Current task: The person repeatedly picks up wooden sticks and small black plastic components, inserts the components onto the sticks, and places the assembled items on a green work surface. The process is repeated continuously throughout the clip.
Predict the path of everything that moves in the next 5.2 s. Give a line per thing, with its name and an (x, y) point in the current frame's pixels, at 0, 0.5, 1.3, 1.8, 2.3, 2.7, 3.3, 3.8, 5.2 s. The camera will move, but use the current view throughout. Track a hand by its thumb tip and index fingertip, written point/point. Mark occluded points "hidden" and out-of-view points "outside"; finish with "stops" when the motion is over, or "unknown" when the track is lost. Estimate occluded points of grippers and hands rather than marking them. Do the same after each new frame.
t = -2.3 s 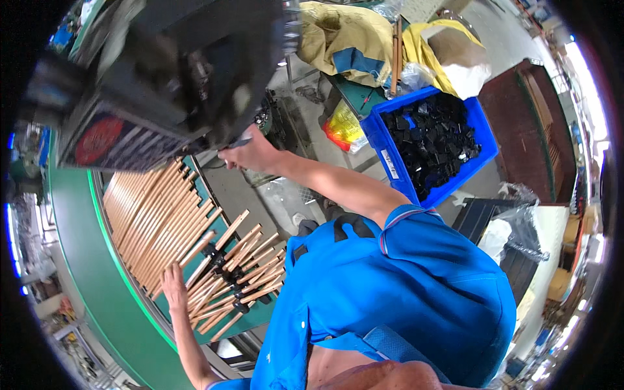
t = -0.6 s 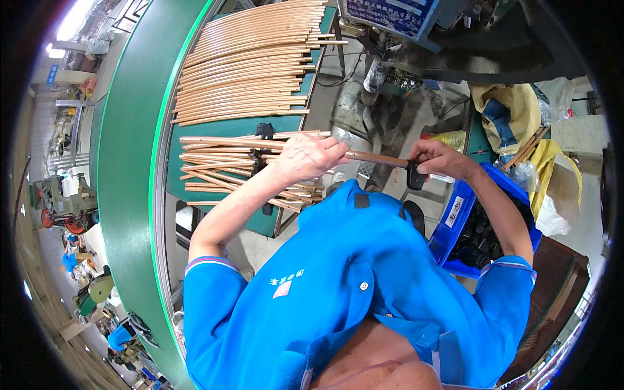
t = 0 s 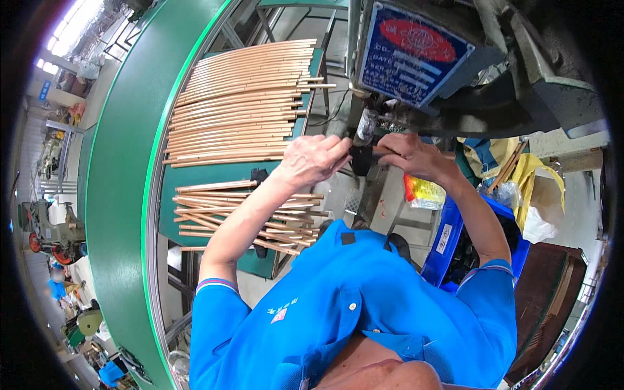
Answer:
copper-coloured wooden stick: (320, 153) (319, 116) (324, 109) (334, 152) (322, 110) (323, 118) (322, 116) (260, 178) (243, 173)
small black plastic component: (362, 159) (376, 132) (381, 126) (380, 163) (380, 132) (379, 134) (386, 128) (308, 183) (257, 174)
left hand: (345, 157)/(346, 144) (362, 131)/(362, 118) (367, 123)/(363, 115) (365, 158)/(363, 151) (359, 130)/(367, 114) (347, 129)/(349, 114) (341, 130)/(342, 126) (273, 185)/(270, 181) (234, 161)/(234, 157)
right hand: (381, 168)/(381, 147) (399, 142)/(391, 123) (394, 132)/(389, 116) (395, 164)/(395, 154) (416, 127)/(392, 121) (409, 146)/(406, 130) (398, 123)/(404, 116) (410, 110)/(410, 108) (393, 120)/(392, 116)

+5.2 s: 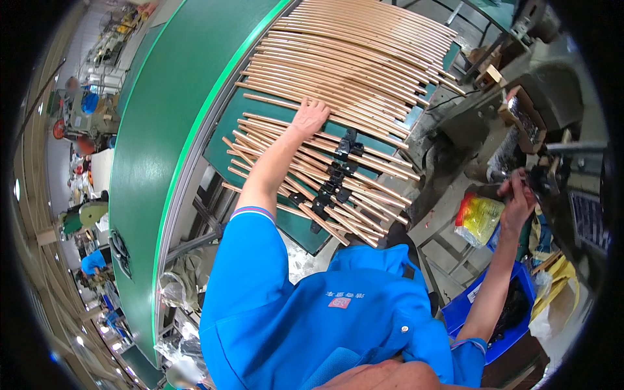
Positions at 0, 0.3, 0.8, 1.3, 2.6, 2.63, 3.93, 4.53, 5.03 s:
copper-coloured wooden stick: (327, 116) (346, 124) (361, 208) (401, 205) (390, 244) (395, 249) (397, 209) (453, 166) (460, 124)
small black plastic component: hidden hidden hidden hidden (487, 305) (490, 306) (463, 261) (471, 191) (491, 169)
left hand: (322, 115)/(324, 111) (330, 131)/(338, 125) (392, 216)/(398, 214) (422, 212)/(430, 204) (377, 245)/(377, 238) (386, 248)/(388, 241) (425, 236)/(437, 230) (468, 191)/(487, 184) (494, 169)/(503, 155)
right hand: (515, 174)/(516, 170) (498, 197)/(502, 189) (451, 229)/(453, 218) (466, 243)/(467, 236) (502, 299)/(502, 301) (507, 299)/(506, 302) (469, 263)/(468, 257) (493, 217)/(501, 198) (511, 194)/(517, 177)

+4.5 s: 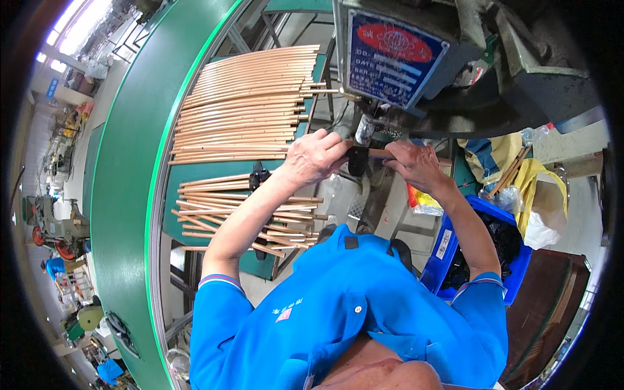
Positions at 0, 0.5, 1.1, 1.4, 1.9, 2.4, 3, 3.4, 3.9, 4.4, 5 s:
copper-coloured wooden stick: (322, 149) (321, 117) (320, 116) (323, 123) (316, 123) (324, 127) (246, 175) (246, 175) hidden hidden hidden
copper-coloured wooden stick: (229, 158) (229, 158) (229, 158) (229, 158) (229, 158) (229, 158) (229, 158) (229, 163) (276, 186) (323, 215) (328, 209)
small black plastic component: (358, 161) (373, 136) (380, 134) (383, 136) (377, 134) (392, 136) (265, 176) (265, 176) hidden hidden hidden
left hand: (342, 160)/(350, 145) (359, 131)/(361, 116) (362, 130)/(368, 117) (362, 134)/(366, 121) (341, 132)/(342, 126) (351, 139)/(351, 133) (234, 173)/(234, 167) (228, 166)/(230, 161) (266, 190)/(272, 180) (323, 219)/(325, 210) (334, 214)/(334, 205)
right hand: (389, 169)/(389, 150) (403, 143)/(399, 126) (403, 138)/(396, 122) (402, 142)/(400, 125) (394, 124)/(399, 123) (411, 124)/(415, 119) (410, 129)/(410, 120) (395, 131)/(389, 124) (373, 131)/(375, 134) (460, 237)/(469, 228) (466, 201)/(461, 198)

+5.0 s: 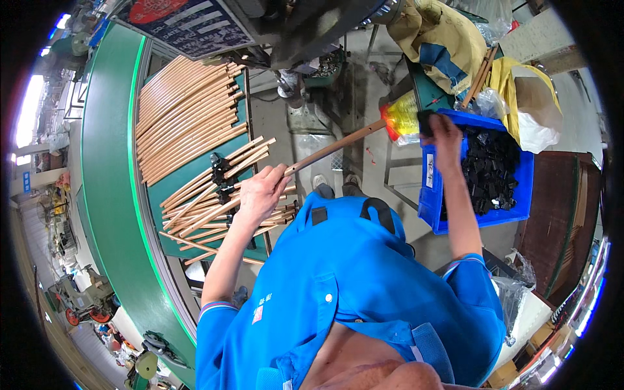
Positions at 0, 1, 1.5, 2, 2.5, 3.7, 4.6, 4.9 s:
copper-coloured wooden stick: (278, 176) (233, 135) (234, 99) (223, 100) (225, 102) hidden hidden hidden
copper-coloured wooden stick: (195, 154) (195, 154) (195, 154) (195, 154) (195, 154) (182, 167) (287, 183) (286, 175)
small black plastic component: (426, 123) (292, 115) (298, 84) (296, 81) (299, 77) hidden hidden hidden
left hand: (288, 179)/(285, 169) (274, 123)/(269, 108) (282, 93)/(283, 73) (248, 101)/(254, 88) (262, 98)/(256, 95) (163, 173)/(165, 170) (293, 187)/(291, 178) (295, 179)/(293, 166)
right hand: (435, 117)/(430, 116) (317, 113)/(309, 90) (314, 81)/(307, 70) (339, 69)/(342, 65) (356, 57)/(356, 47) (288, 80)/(293, 94) (467, 176)/(472, 164) (464, 137)/(458, 132)

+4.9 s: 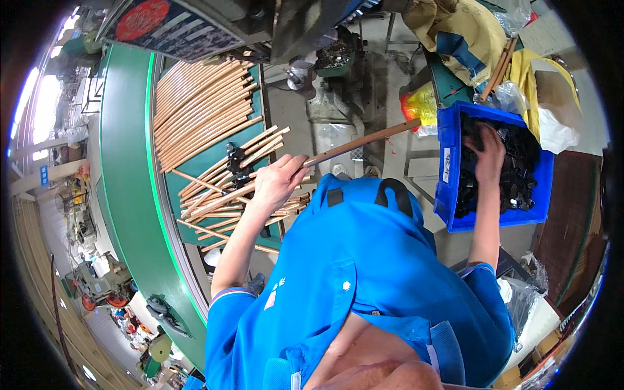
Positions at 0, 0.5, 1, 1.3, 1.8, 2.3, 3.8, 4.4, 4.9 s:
copper-coloured wooden stick: (297, 167) (278, 160) (266, 143) (256, 122) (252, 87) (256, 85) (230, 147) (220, 234) (229, 226)
small black plastic component: (473, 135) (396, 121) (344, 127) (303, 112) (309, 75) (314, 75) (235, 153) (235, 235) (251, 236)
bundle of sticks with black components: (238, 190) (238, 190) (238, 190) (238, 190) (238, 190) (238, 190) (238, 190) (238, 190) (246, 201)
left hand: (307, 171)/(305, 158) (304, 156)/(296, 149) (305, 140)/(290, 137) (284, 116)/(284, 99) (287, 80)/(284, 66) (290, 81)/(293, 65) (217, 164)/(213, 156) (220, 234)/(219, 231) (241, 238)/(246, 238)
right hand: (483, 132)/(477, 126) (395, 112)/(396, 104) (342, 133)/(349, 117) (317, 109)/(319, 91) (357, 67)/(346, 53) (349, 69)/(345, 56) (337, 49)/(337, 53) (311, 47)/(310, 51) (219, 183)/(217, 154)

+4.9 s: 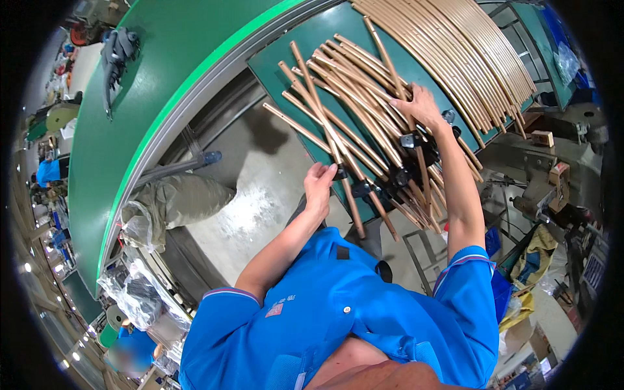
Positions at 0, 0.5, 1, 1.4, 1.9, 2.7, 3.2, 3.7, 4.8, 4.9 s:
bundle of sticks with black components: (380, 146) (362, 154) (365, 158) (353, 50) outside outside outside stops
left hand: (335, 166)/(322, 161) (360, 162)/(358, 168) (364, 170)/(373, 164) (332, 55)/(348, 56) outside outside (245, 10)/(241, 19) (385, 100)/(388, 87) (442, 95)/(447, 92) (445, 97)/(449, 93)
right hand: (392, 104)/(415, 84) (367, 160)/(375, 133) (369, 167)/(363, 155) (322, 36)/(320, 26) outside outside (390, 236)/(391, 232) (482, 239)/(484, 235) (495, 235)/(493, 232) (493, 235)/(492, 232)

